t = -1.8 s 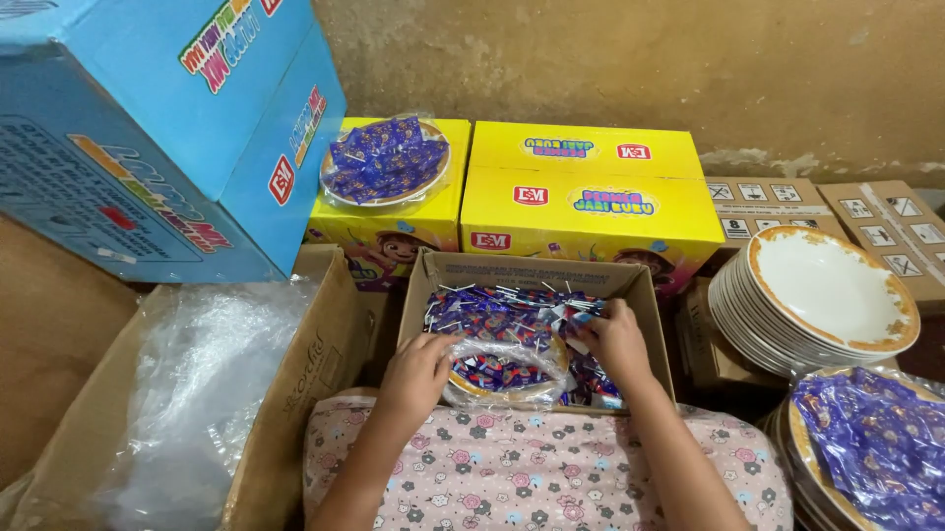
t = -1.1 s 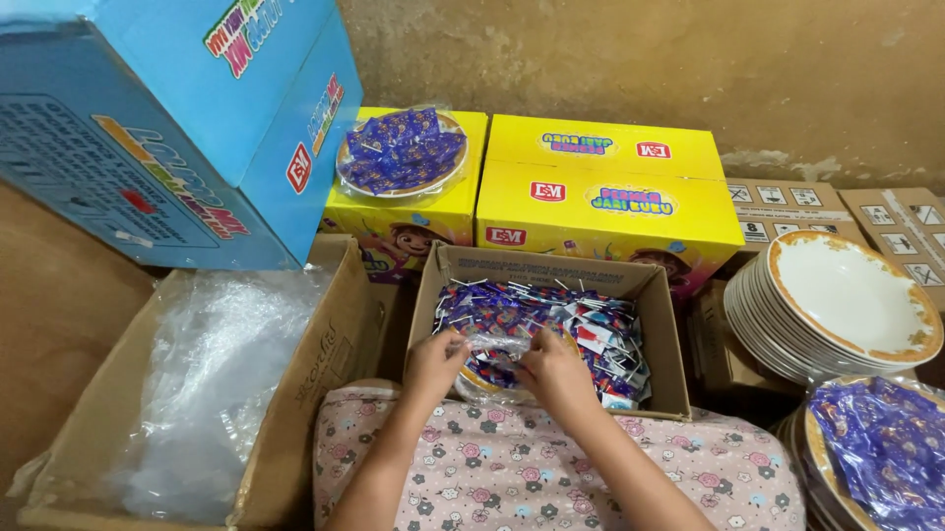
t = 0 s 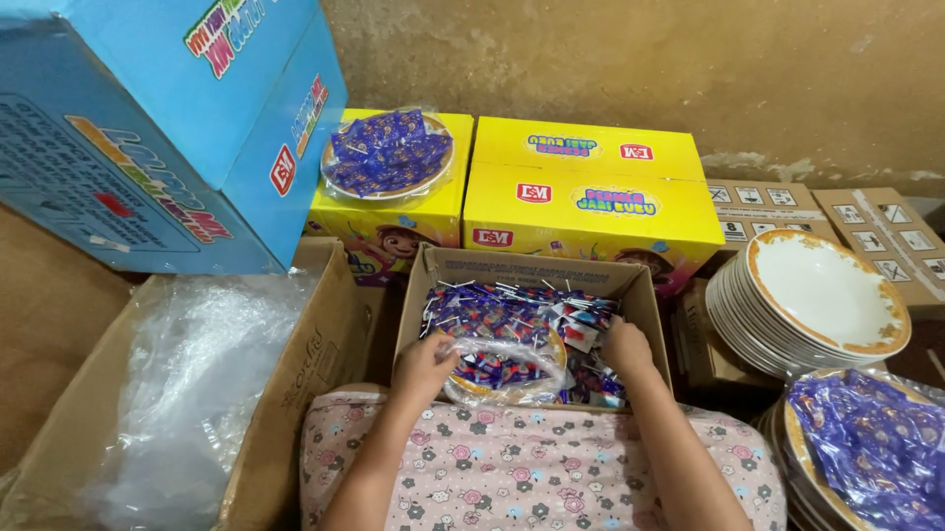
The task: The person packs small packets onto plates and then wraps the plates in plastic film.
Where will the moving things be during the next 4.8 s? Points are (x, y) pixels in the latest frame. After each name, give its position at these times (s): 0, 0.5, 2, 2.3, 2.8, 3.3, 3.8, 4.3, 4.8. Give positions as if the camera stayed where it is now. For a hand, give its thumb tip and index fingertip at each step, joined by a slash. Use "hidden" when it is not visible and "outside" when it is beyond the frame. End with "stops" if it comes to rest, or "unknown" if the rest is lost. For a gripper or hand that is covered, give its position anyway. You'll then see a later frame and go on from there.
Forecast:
blue lollipop packet: hidden hidden (484, 340) (461, 381) (465, 370) (484, 366) (542, 354) hidden hidden
blue lollipop packet: hidden hidden (498, 353) (464, 390) (472, 380) (488, 378) (469, 369) hidden hidden
left hand: (463, 357)/(456, 345) (459, 363)/(461, 347) (490, 351)/(485, 334) (461, 383)/(458, 364) (468, 372)/(460, 350) (484, 365)/(470, 328) (469, 376)/(479, 362) (487, 383)/(488, 380) (483, 382)/(491, 349)
right hand: (609, 342)/(615, 329) (613, 321)/(619, 310) (603, 367)/(610, 325) (546, 385)/(541, 374) (512, 384)/(527, 374) (507, 390)/(495, 366) (550, 355)/(549, 337) (522, 379)/(523, 378) (519, 388)/(525, 383)

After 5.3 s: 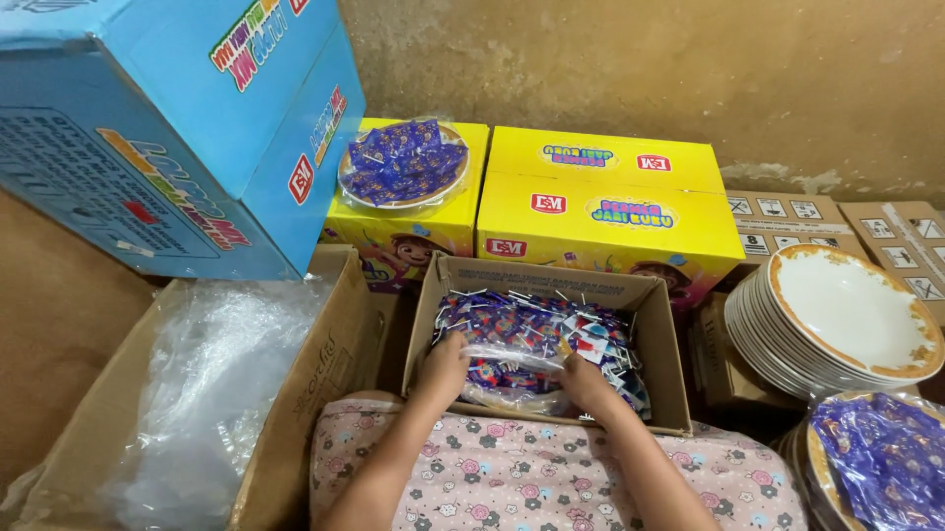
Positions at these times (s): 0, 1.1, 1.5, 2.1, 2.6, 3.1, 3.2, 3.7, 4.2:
gold-rimmed plate of lollipop packets: (514, 350) (561, 210) (556, 225) stops
clear plastic bag: (514, 361) (562, 225) (561, 236) (559, 243) stops
left hand: (464, 358)/(466, 348) (525, 227)/(515, 206) (519, 252)/(503, 229) (522, 385)/(518, 379) (542, 351)/(548, 346) (560, 309)/(570, 308) (554, 300)/(567, 300) (573, 304)/(583, 301) (527, 294)/(542, 280)
right hand: (551, 374)/(561, 367) (592, 273)/(594, 257) (539, 301)/(539, 268) (563, 402)/(556, 384) (585, 380)/(587, 383) (617, 280)/(616, 279) (611, 265)/(610, 272) (574, 312)/(572, 297) (600, 276)/(598, 268)

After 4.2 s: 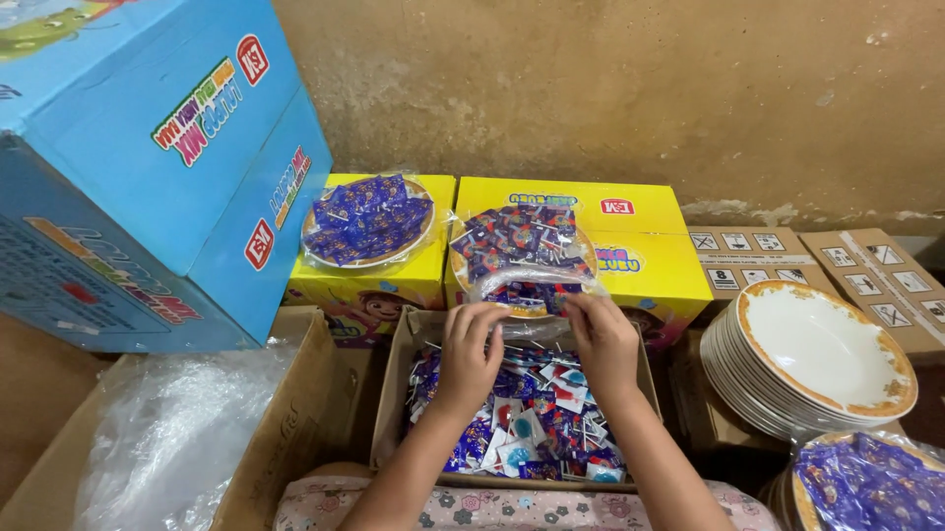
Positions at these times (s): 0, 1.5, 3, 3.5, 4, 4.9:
bunch of purple and red lollipop packets: hidden hidden hidden (510, 357) (516, 366) (542, 285)
left hand: (498, 326)/(510, 312) (486, 354)/(498, 339) (525, 370)/(525, 352) (498, 358)/(495, 357) (505, 368)/(501, 357) (506, 379)/(527, 361)
right hand: (567, 305)/(565, 297) (521, 312)/(529, 299) (548, 387)/(549, 362) (532, 370)/(523, 356) (532, 372)/(519, 337) (527, 303)/(522, 299)

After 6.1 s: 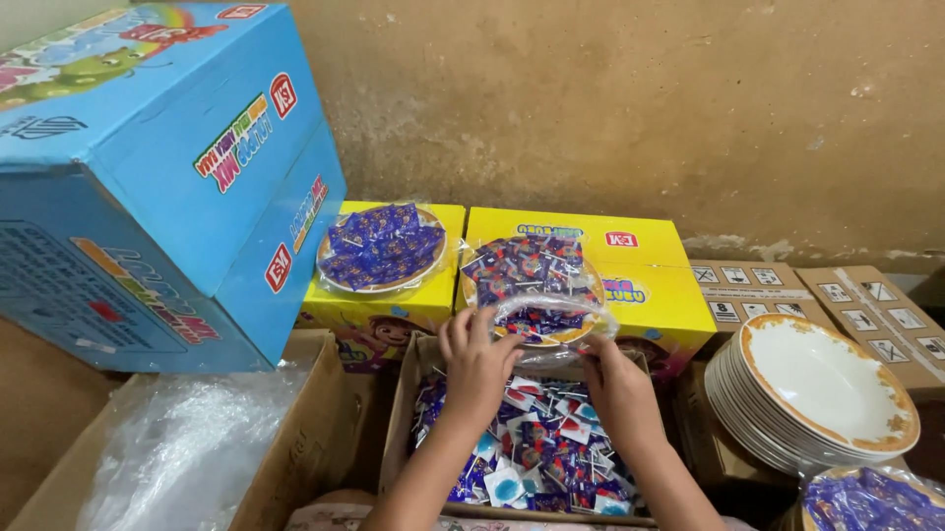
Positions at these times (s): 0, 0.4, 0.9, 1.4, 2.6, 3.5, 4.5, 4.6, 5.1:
clear plastic bag: (539, 302) (539, 295) (538, 291) (541, 288) (537, 307) (512, 304) (513, 316) stops
left hand: (524, 353)/(519, 339) (517, 325)/(516, 324) (518, 321)/(521, 308) (523, 303)/(527, 299) (492, 352)/(467, 322) (466, 368)/(461, 354) (510, 419)/(462, 379) (507, 406)/(457, 373) (487, 395)/(461, 363)
right hand: (581, 366)/(586, 345) (560, 328)/(553, 321) (540, 317)/(535, 306) (514, 296)/(523, 260) (506, 378)/(507, 323) (513, 333)/(503, 317) (549, 350)/(543, 352) (587, 340)/(578, 337) (581, 344)/(579, 339)

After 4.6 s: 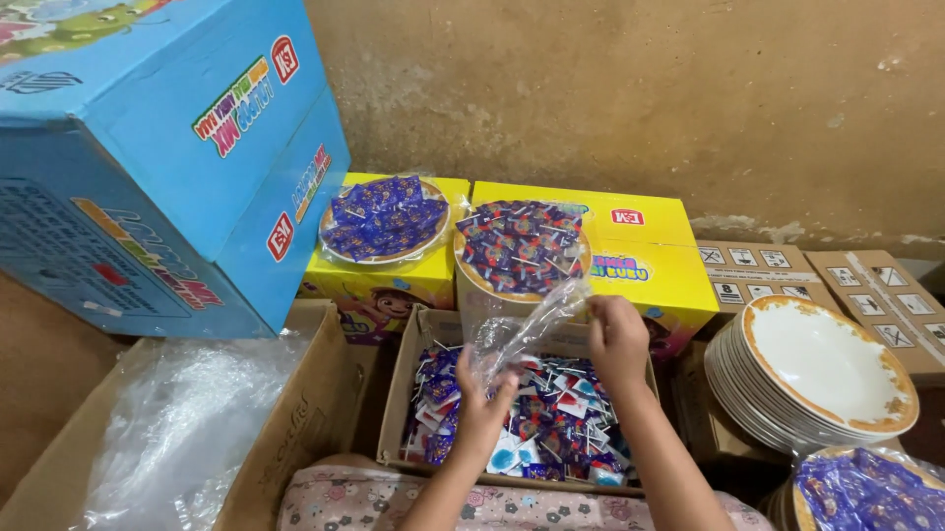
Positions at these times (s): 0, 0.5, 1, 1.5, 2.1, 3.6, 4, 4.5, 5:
clear plastic bag: (524, 292) (527, 293) (532, 297) (531, 299) (534, 301) (537, 304) (537, 307) stops
left hand: (517, 377)/(466, 345) (497, 367)/(471, 335) (501, 357)/(476, 330) (486, 366)/(465, 334) (486, 388)/(467, 352) (479, 377)/(467, 336) (461, 382)/(455, 354) (469, 386)/(479, 374) (465, 387)/(477, 374)
right hand: (599, 314)/(590, 310) (592, 319)/(590, 314) (606, 340)/(600, 318) (595, 356)/(600, 350) (611, 356)/(612, 360) (607, 381)/(603, 373) (607, 386)/(604, 388) (622, 388)/(625, 393) (620, 392)/(621, 393)

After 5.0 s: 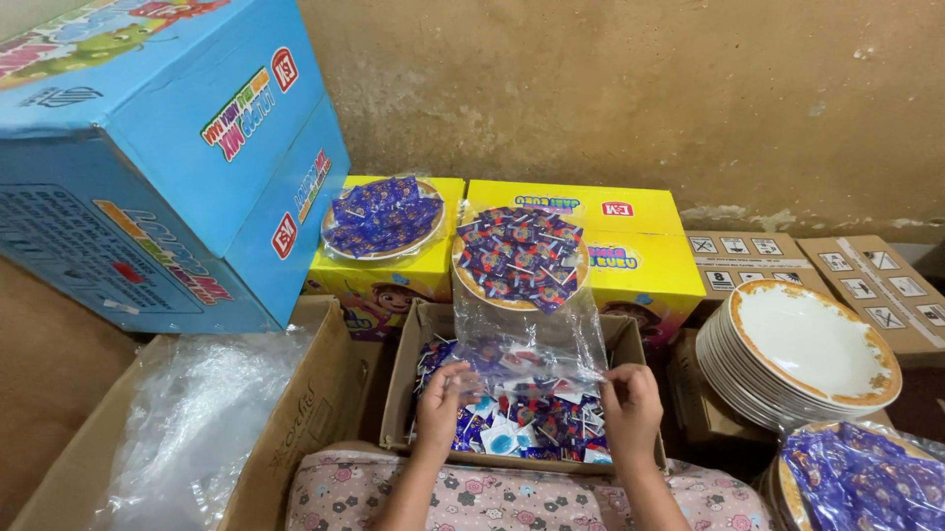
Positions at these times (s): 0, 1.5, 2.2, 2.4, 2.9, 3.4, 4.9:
gold-rimmed plate of lollipop packets: (520, 258) (520, 258) (527, 262) (531, 262) (524, 264) (529, 273) (442, 187)
clear plastic bag: (526, 308) (516, 310) (529, 300) (532, 299) (524, 279) (529, 277) (442, 190)
left hand: (458, 380)/(470, 368) (457, 398)/(450, 389) (477, 301)/(471, 299) (469, 304)/(466, 302) (477, 285)/(474, 291) (478, 296)/(492, 295) (463, 276)/(441, 249)
right hand: (608, 382)/(608, 383) (627, 389)/(607, 383) (555, 289)/(566, 300) (610, 311)/(627, 306) (554, 290)/(558, 289) (551, 315)/(574, 299) (532, 276)/(532, 277)

